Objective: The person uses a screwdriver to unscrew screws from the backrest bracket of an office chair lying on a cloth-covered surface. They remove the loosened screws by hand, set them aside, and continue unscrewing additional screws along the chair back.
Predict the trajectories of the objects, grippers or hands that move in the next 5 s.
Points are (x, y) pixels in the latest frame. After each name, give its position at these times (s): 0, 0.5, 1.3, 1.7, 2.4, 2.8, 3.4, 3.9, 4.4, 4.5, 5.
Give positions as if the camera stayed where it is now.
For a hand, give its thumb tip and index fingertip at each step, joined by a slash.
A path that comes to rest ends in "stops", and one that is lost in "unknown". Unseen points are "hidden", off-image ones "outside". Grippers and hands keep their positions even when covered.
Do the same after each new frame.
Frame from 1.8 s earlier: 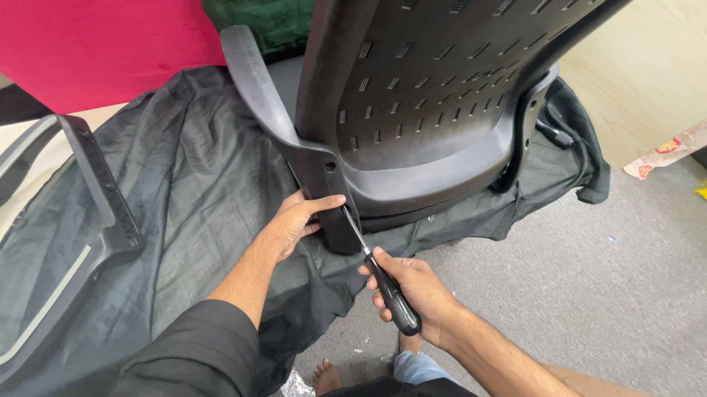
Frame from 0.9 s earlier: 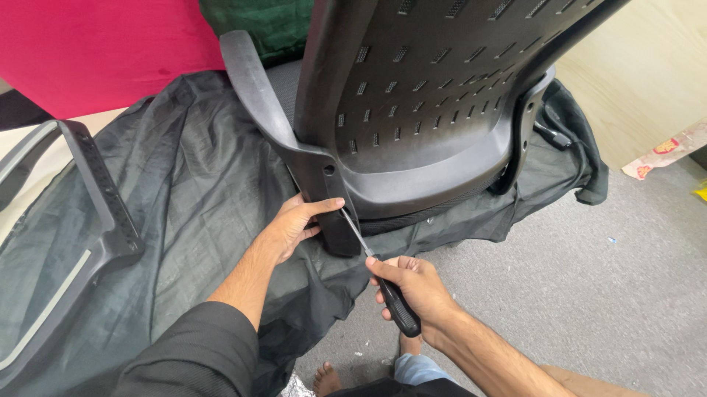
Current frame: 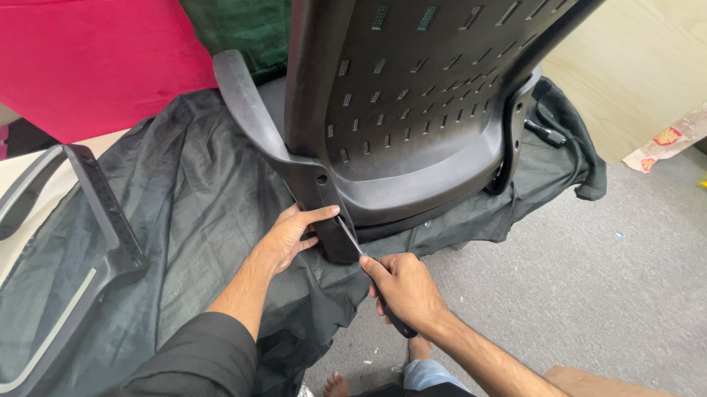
black-handled screwdriver: (376, 280) (378, 279) (371, 283) (373, 290) (371, 291) (370, 292) (383, 284) (365, 247) (360, 244) (365, 244) (368, 247)
left hand: (333, 208)/(329, 203) (333, 209)/(328, 203) (334, 211)/(326, 204) (337, 219)/(326, 208) (337, 220)/(327, 205) (336, 220)/(324, 205) (311, 195)/(245, 159) (307, 191)/(312, 142) (310, 190)/(315, 147) (311, 189)/(315, 148) (311, 188)/(311, 144)
right hand: (364, 259)/(376, 295) (376, 251)/(364, 276) (372, 255)/(355, 279) (366, 265)/(355, 289) (362, 264)/(354, 286) (365, 261)/(352, 284) (383, 273)/(368, 288) (357, 255)/(357, 244) (355, 251)/(357, 242) (360, 244)/(356, 236) (372, 230)/(356, 239)

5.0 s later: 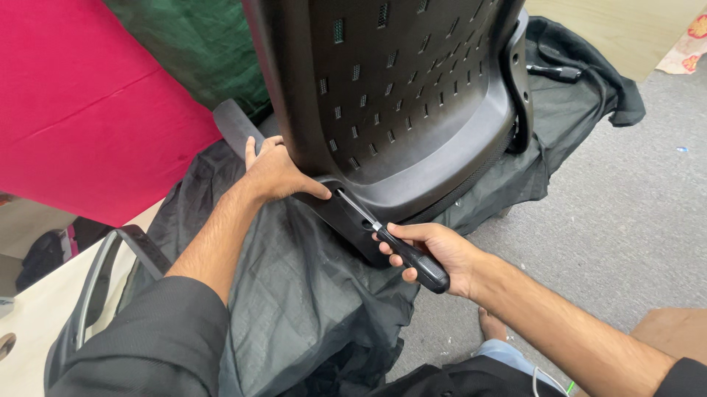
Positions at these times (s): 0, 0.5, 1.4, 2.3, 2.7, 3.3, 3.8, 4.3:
right hand: (391, 225)/(379, 238) (384, 225)/(375, 242) (381, 223)/(367, 251) (372, 233)/(376, 253) (377, 226)/(370, 251) (376, 218)/(363, 244) (367, 227)/(372, 254) (376, 216)/(357, 249)

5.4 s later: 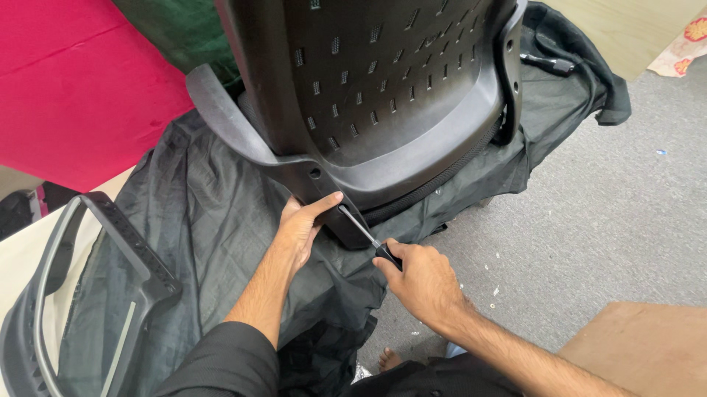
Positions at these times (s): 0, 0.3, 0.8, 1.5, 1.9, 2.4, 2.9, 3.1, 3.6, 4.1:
black-handled screwdriver: (387, 256) (387, 260) (396, 262) (648, 62) (608, 18) outside stops
left hand: (337, 196)/(323, 185) (338, 196)/(323, 186) (339, 195)/(323, 186) (482, 173)/(475, 180) (534, 76)/(507, 86) (527, 87)/(505, 96) (514, 84)/(497, 94) (506, 90)/(492, 99) (500, 111)/(492, 118) (496, 112)/(489, 117)
right hand: (379, 262)/(390, 244) (373, 259)/(379, 277) (379, 244)/(372, 259) (586, 140)/(577, 145) (537, 99)/(549, 95) (517, 71)/(516, 67) (472, 68)/(477, 64) (464, 67)/(459, 57) (455, 78)/(452, 76) (452, 78)/(449, 73)

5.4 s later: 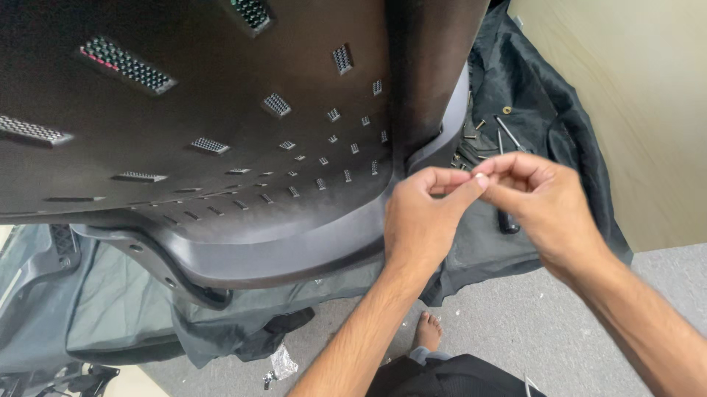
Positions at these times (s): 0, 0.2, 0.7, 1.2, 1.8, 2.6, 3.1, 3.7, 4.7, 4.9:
black-handled screwdriver: (503, 174) (503, 174) (503, 174) (503, 174) (499, 180) (488, 296) (465, 376) outside outside outside
small metal screw: (474, 174) (445, 221) (413, 224) (411, 219) (415, 218) (417, 216) (421, 228) (425, 243) stops
left hand: (484, 181)/(466, 181) (445, 224)/(437, 226) (411, 237)/(408, 231) (412, 228)/(388, 194) (415, 221)/(393, 181) (416, 221)/(414, 210) (416, 214)/(411, 214) (369, 302)/(368, 293) (362, 355)/(364, 333) (385, 325)/(385, 305)
right hand: (477, 181)/(475, 174) (452, 231)/(443, 221) (420, 226)/(420, 216) (418, 230)/(425, 222) (487, 191)/(511, 175) (474, 285)/(477, 298) (456, 319)/(456, 333) (436, 323)/(441, 317) (431, 304)/(416, 315) (444, 348)/(434, 356)

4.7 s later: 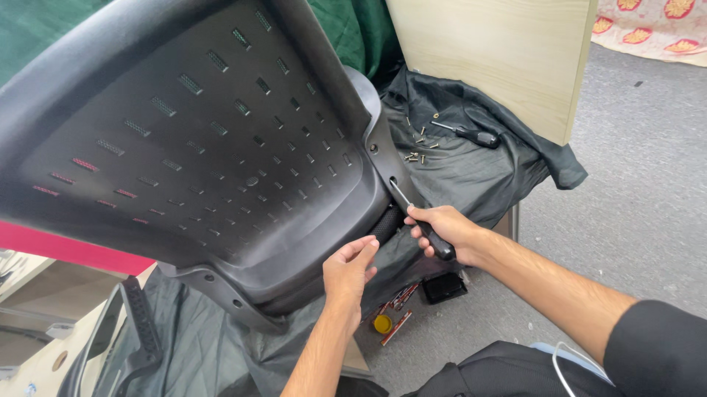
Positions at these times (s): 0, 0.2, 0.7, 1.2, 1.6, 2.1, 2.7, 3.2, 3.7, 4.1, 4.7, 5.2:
black-handled screwdriver: (423, 224) (443, 240) (482, 230) (487, 221) (483, 224) (481, 224) (465, 200) (465, 198) (457, 194) (426, 208) (421, 219) (420, 217)
left hand: (374, 242)/(375, 239) (383, 225)/(382, 220) (399, 178)/(395, 178) (390, 180)/(385, 179) (391, 177)/(387, 180) (392, 176)/(387, 176) (389, 175)/(387, 180) (389, 177)/(385, 178) (388, 177)/(370, 172) (399, 192)/(399, 199) (408, 191)/(407, 199) (406, 192)/(404, 198)
right hand: (410, 208)/(408, 224) (433, 232)/(433, 246) (470, 229)/(481, 244) (475, 227)/(490, 239) (472, 231)/(485, 242) (472, 232)/(486, 243) (456, 207)/(469, 218) (458, 207)/(469, 218) (455, 204)/(459, 218) (421, 216)/(423, 227) (425, 210)/(418, 229) (424, 208)/(415, 229)

